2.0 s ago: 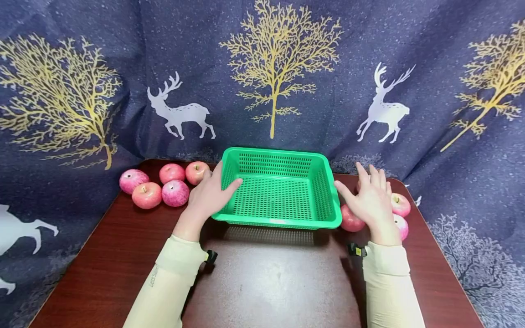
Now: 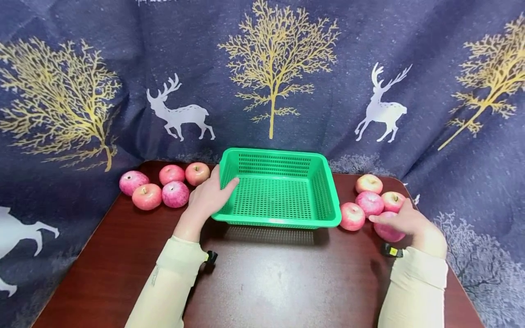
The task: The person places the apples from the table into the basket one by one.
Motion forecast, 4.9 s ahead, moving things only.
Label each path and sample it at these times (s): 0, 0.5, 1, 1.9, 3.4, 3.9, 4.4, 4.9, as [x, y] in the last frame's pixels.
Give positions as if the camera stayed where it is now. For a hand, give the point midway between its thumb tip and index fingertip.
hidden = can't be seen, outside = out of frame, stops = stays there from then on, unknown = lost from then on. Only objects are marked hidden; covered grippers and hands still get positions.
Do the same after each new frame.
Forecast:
pink-purple streaked apple: [389, 228] [390, 227] [391, 226] [400, 221] [367, 185] [340, 171] [307, 157] [278, 156]
left hand: [228, 170] [226, 169] [226, 169] [223, 170] [217, 177] stops
right hand: [391, 209] [388, 208] [393, 210] [395, 215] [365, 176] [336, 165] [303, 154] [274, 156]

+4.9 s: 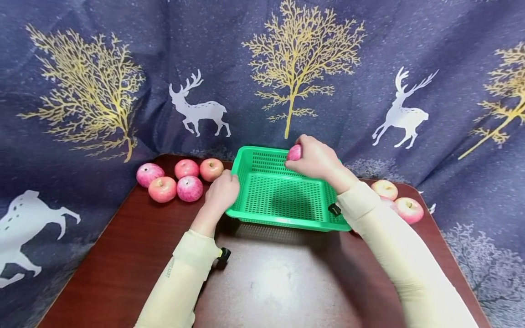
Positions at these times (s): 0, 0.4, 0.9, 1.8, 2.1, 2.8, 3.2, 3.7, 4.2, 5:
pink-purple streaked apple: [299, 157] [283, 158] [270, 163] [262, 171] [260, 171] [255, 173] stops
right hand: [291, 156] [274, 158] [261, 164] [254, 171] [252, 170] [246, 174] stops

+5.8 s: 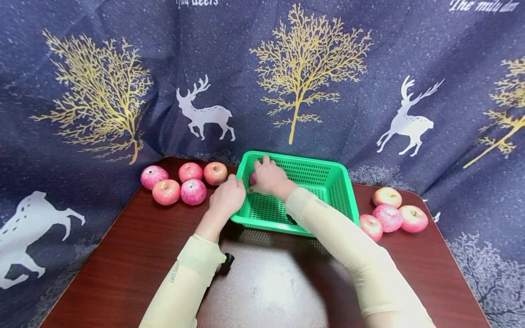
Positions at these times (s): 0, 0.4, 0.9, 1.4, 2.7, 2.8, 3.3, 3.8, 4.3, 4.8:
right hand: [250, 179] [253, 172] [260, 161] [285, 154] [372, 174] [376, 176] [386, 184] [402, 186] [411, 193] [413, 197]

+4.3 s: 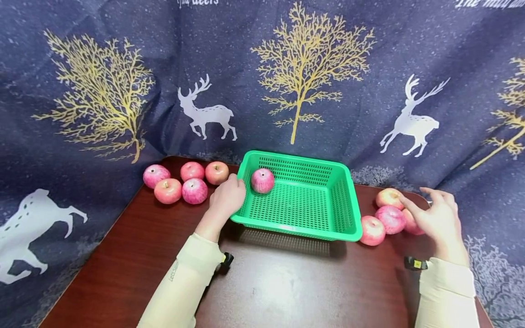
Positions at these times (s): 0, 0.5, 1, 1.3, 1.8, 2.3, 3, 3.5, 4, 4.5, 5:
red apple with yellow top: [417, 221] [417, 221] [417, 221] [417, 221] [417, 221] [418, 221] [417, 223] [420, 224] [429, 218] [433, 206] [423, 197]
right hand: [415, 194] [417, 199] [414, 199] [411, 198] [407, 203] [412, 210] [411, 216] [416, 218] [430, 207] [434, 193] [421, 183]

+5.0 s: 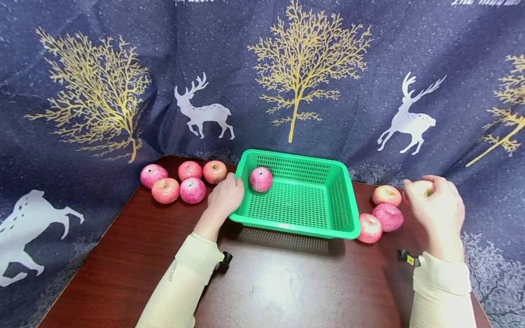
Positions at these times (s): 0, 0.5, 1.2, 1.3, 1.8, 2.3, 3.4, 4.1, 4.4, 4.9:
red apple with yellow top: [420, 195] [395, 189] [354, 182] [349, 182] [331, 179] [317, 174] [286, 176] [275, 185] [270, 189] [266, 192]
right hand: [418, 180] [391, 175] [344, 173] [340, 172] [319, 172] [304, 171] [278, 181] [265, 187] [259, 192] [254, 197]

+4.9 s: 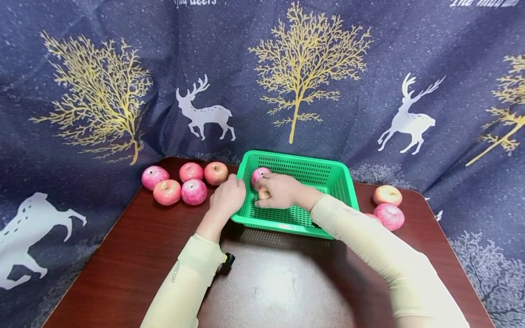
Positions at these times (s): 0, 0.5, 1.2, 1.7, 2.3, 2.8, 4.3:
red apple with yellow top: [267, 193] [265, 196] [259, 202] stops
right hand: [256, 198] [253, 199] [252, 207] [244, 205] [244, 205] [246, 206] [260, 182]

